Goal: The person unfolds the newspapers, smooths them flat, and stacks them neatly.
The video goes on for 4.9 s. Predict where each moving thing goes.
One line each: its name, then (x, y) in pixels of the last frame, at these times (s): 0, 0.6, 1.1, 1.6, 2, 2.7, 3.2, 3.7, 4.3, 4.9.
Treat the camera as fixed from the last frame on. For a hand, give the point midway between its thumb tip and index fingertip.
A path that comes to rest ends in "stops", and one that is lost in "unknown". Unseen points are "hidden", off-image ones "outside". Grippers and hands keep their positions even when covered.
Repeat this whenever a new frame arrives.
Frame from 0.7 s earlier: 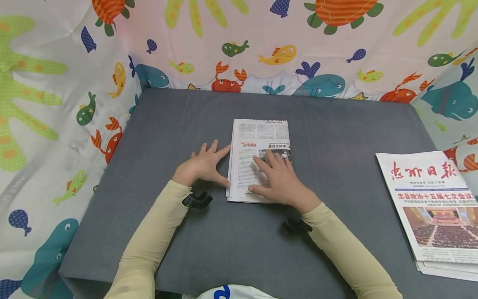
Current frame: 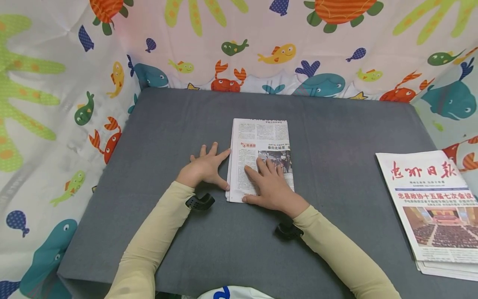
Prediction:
newspaper with colorful flower photos: (261, 160) (261, 160) (262, 160) (263, 157) (268, 157) (266, 157) (264, 157) (261, 158) (261, 158) (278, 158)
right hand: (246, 181) (253, 176) (268, 168) (286, 166) (303, 169) (340, 150) (274, 158) (244, 184) (256, 170) (323, 157)

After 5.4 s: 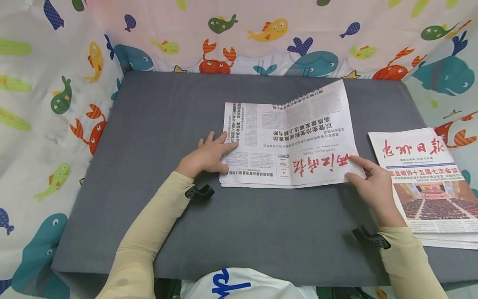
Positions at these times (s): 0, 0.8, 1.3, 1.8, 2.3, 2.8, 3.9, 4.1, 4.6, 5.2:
newspaper with colorful flower photos: (288, 143) (287, 145) (287, 146) (286, 146) (277, 142) (266, 139) (255, 132) stops
left hand: (233, 155) (238, 147) (245, 151) unknown
right hand: (349, 165) (346, 154) (303, 161) (299, 165) (295, 157) (280, 130) (264, 122) (262, 121) (267, 124) (292, 139)

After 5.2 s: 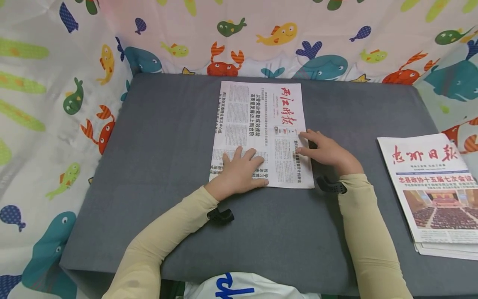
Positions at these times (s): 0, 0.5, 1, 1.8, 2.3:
right hand: (299, 142) (300, 142) (301, 141) (309, 130) (309, 134)

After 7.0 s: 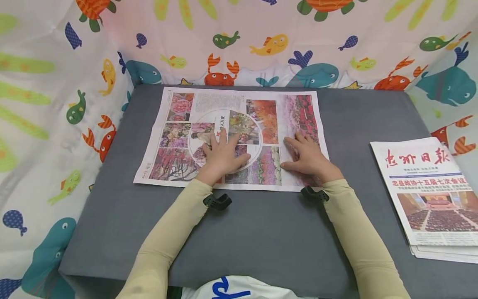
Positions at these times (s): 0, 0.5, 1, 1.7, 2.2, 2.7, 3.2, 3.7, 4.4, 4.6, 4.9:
newspaper with colorful flower photos: (235, 138) (235, 137) (236, 141) (242, 160) (249, 159) (247, 156) (245, 160) (244, 160) stops
left hand: (245, 142) (246, 144) (244, 145) (255, 141) (268, 143) unknown
right hand: (285, 150) (285, 152) (286, 164) (266, 210) (239, 213) (230, 214) (226, 218) (226, 218) (227, 218) (223, 213) (203, 197)

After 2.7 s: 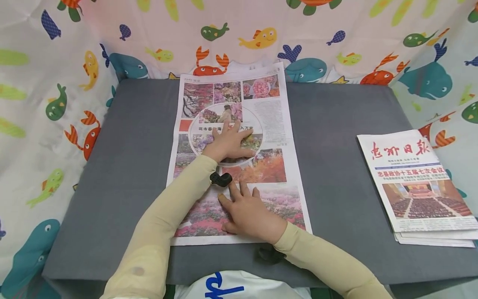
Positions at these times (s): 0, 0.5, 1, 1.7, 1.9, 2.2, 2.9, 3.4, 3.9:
right hand: (221, 210) (217, 214) (218, 214) (218, 214) (214, 209) (193, 194) (190, 192) (193, 186) (202, 174)

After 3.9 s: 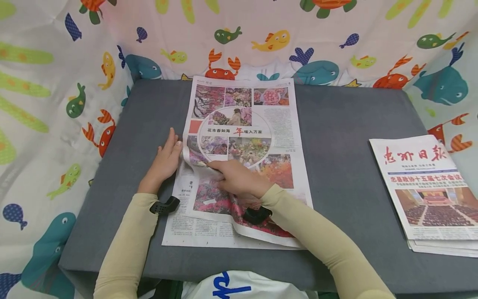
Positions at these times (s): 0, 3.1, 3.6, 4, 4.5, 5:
newspaper with colorful flower photos: (241, 156) hidden (257, 160) stops
left hand: (181, 136) (154, 151) (154, 151) (154, 151) (212, 140) unknown

